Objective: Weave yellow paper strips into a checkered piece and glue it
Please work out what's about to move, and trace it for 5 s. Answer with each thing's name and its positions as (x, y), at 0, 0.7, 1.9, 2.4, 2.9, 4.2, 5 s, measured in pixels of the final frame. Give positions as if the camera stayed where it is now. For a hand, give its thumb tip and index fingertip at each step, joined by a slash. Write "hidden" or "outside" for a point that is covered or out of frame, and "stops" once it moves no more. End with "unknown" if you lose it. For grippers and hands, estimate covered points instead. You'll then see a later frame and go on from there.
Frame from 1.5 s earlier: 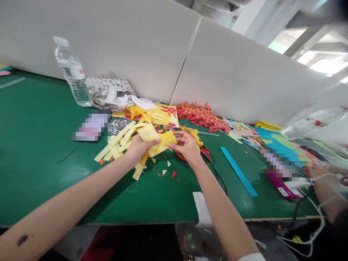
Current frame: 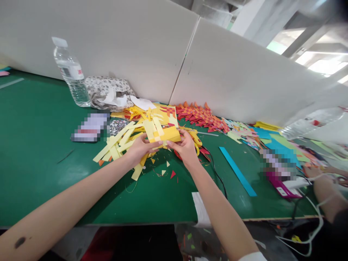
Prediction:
yellow checkered woven paper piece: (161, 134) (160, 134) (161, 136) (159, 140) (159, 145) (158, 147) (160, 149)

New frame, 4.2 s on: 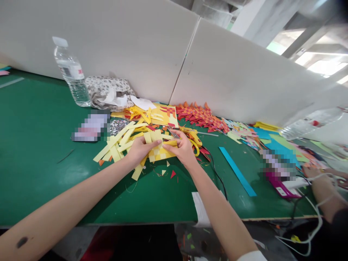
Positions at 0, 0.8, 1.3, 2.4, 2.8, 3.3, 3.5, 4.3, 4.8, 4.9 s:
right hand: (164, 146)/(170, 131) (168, 143)/(174, 130) (165, 147)/(171, 131) (171, 141)/(178, 129) (167, 145)/(173, 133) (171, 142)/(178, 130) (170, 143)/(176, 131) (166, 147)/(167, 139) (164, 149)/(167, 137) (165, 147)/(169, 136)

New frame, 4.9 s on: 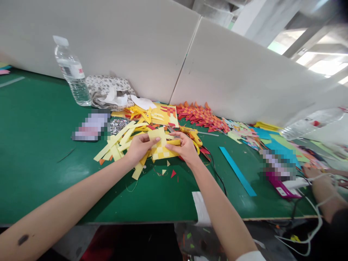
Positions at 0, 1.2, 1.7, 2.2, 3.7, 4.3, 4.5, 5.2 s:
yellow checkered woven paper piece: (162, 146) (165, 147) (165, 145) (165, 148) (159, 141) (157, 139) stops
left hand: (162, 140)/(161, 140) (163, 141)/(157, 141) (165, 148)/(162, 142) (166, 153)/(165, 142) (163, 144)/(160, 137) (161, 141)/(157, 134) stops

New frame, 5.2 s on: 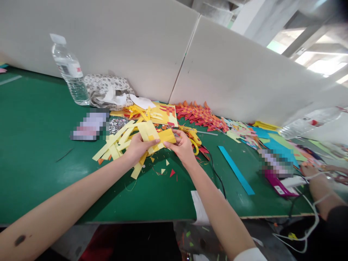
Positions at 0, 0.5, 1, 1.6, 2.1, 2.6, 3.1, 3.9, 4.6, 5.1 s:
yellow checkered woven paper piece: (156, 138) (160, 133) (164, 132) (164, 133) (161, 138) (159, 140) (159, 139) (158, 143) stops
left hand: (161, 141)/(157, 133) (161, 140)/(157, 133) (162, 143)/(156, 136) (163, 145)/(156, 137) (157, 136)/(156, 134) (157, 135)/(156, 133) (160, 136)/(161, 133) (158, 135)/(158, 135) (161, 142)/(159, 137) (160, 141)/(158, 136)
right hand: (164, 144)/(171, 132) (166, 142)/(174, 130) (167, 141)/(174, 130) (165, 143)/(172, 131) (163, 149)/(168, 134) (162, 150)/(166, 134) (162, 150)/(167, 134) (167, 140)/(168, 138) (167, 141)/(168, 138) (168, 138)/(169, 136)

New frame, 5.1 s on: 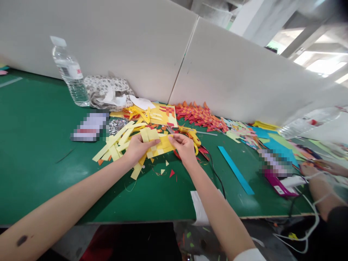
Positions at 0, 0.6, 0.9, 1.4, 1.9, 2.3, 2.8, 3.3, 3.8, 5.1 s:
yellow checkered woven paper piece: (158, 144) (141, 110) (128, 123) (122, 132) (143, 163) (143, 167) (144, 168) (143, 167) (143, 167) (138, 166)
left hand: (160, 142)/(158, 137) (142, 106)/(140, 104) (132, 119)/(131, 116) (124, 128)/(122, 127) (147, 158)/(143, 150) (135, 171)/(142, 165) (139, 179)/(143, 175) (138, 179)/(144, 175) (136, 181)/(143, 176) (128, 177)/(125, 163)
right hand: (168, 138)/(168, 137) (147, 163)/(144, 161) (139, 151)/(136, 140) (159, 152)/(156, 151) (154, 160)/(157, 149) (154, 161)/(155, 152) (153, 161)/(152, 163) (151, 162)/(150, 163) (150, 161)/(150, 162) unknown

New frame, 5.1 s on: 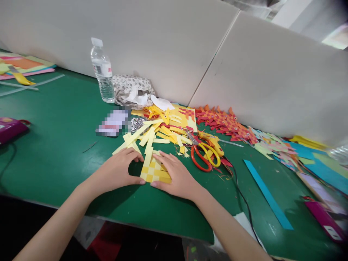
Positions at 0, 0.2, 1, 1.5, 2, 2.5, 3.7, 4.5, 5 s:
yellow checkered woven paper piece: (154, 170) (154, 170) (156, 170) (157, 171) (157, 171) (156, 171) (159, 171) stops
left hand: (143, 179)/(142, 164) (144, 179)/(143, 162) (150, 183)/(155, 165) (151, 182)/(153, 163) (151, 182)/(154, 172) (147, 180)/(144, 161) (153, 181)/(158, 167) (156, 183)/(160, 184) (156, 176)/(158, 174)

